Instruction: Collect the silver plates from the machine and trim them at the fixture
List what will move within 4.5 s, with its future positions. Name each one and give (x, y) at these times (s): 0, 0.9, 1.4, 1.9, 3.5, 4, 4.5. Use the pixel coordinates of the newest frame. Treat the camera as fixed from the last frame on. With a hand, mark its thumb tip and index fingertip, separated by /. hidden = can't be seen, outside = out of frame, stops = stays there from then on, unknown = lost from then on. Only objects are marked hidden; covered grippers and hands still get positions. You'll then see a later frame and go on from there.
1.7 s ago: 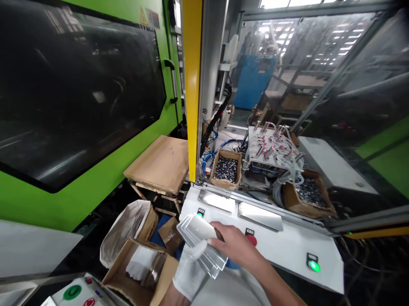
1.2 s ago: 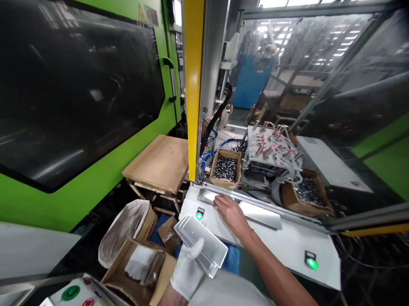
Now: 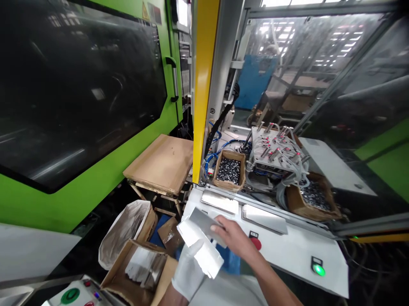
silver plate: (208, 227) (216, 213) (221, 226) (216, 215) (210, 228) (211, 227) hidden
right hand: (214, 225)/(215, 230) (220, 216)/(214, 211) (222, 218)/(217, 210) (224, 217)/(218, 213) (218, 223)/(213, 228) (218, 223)/(216, 231) unknown

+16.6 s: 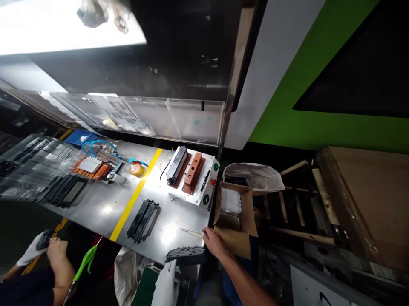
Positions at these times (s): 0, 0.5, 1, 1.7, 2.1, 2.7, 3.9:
black plastic frame with silver panel: (187, 254) (185, 257) (174, 233) stops
slim metal trimming knife: (192, 232) (188, 234) (190, 224) hidden hidden hidden hidden
left hand: (97, 229)/(95, 223) (51, 241)/(64, 227) (155, 228)/(151, 220) (178, 166)/(179, 159) (177, 167)/(178, 160) (177, 168)/(173, 161) (174, 177)/(171, 168)
right hand: (206, 236)/(202, 234) (191, 232)/(191, 226) (196, 230)/(189, 224) (187, 162)/(180, 160) (185, 161)/(182, 162) (187, 162)/(181, 158) (186, 169)/(178, 163)

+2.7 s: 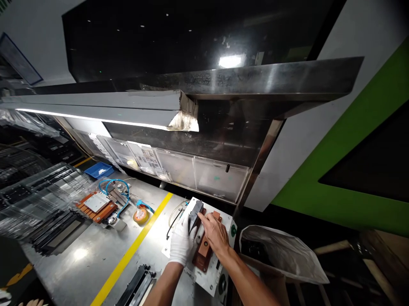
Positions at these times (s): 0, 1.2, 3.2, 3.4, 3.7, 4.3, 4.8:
black pen: hidden hidden (222, 251) (238, 275) outside hidden hidden
left hand: (192, 227)/(188, 216) (187, 239)/(185, 225) unknown
right hand: (206, 222)/(198, 215) (204, 232)/(194, 222) (222, 245)/(228, 240) (231, 257)/(237, 242) outside unknown

